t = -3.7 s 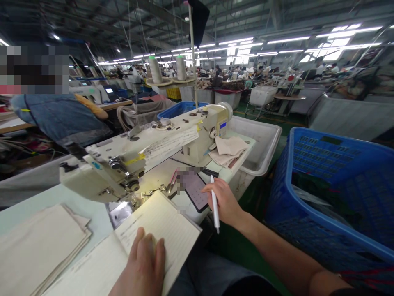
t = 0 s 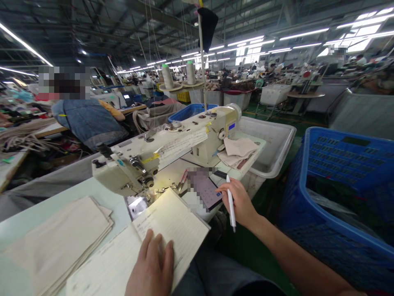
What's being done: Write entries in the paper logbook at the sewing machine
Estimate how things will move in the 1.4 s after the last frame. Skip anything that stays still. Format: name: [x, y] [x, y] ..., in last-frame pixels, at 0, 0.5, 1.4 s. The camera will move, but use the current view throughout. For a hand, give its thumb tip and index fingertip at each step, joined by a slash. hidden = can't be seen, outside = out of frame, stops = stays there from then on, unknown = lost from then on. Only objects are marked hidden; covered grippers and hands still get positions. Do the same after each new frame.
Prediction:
left hand: [168, 247]/[166, 240] [158, 258]/[168, 241] [156, 258]/[168, 241]

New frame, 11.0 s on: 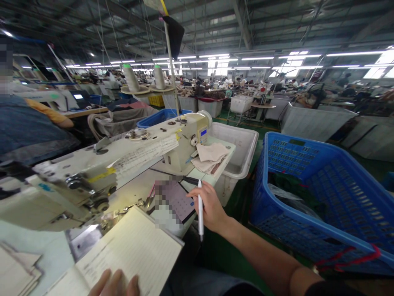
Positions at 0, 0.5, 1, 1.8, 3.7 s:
white pen: [201, 210] [198, 215] [181, 230] [136, 220] [138, 221]
right hand: [196, 200]/[188, 197] [191, 204]/[183, 202] [156, 227]/[147, 226] [112, 249]/[119, 244] [113, 248]/[122, 242]

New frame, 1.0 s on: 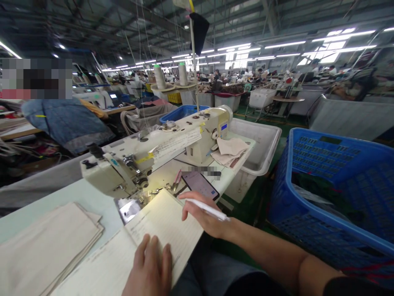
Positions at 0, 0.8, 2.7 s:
white pen: [206, 208] [166, 198] [168, 199]
right hand: [186, 203]/[178, 202] [150, 217]/[155, 213] [151, 216]/[158, 212]

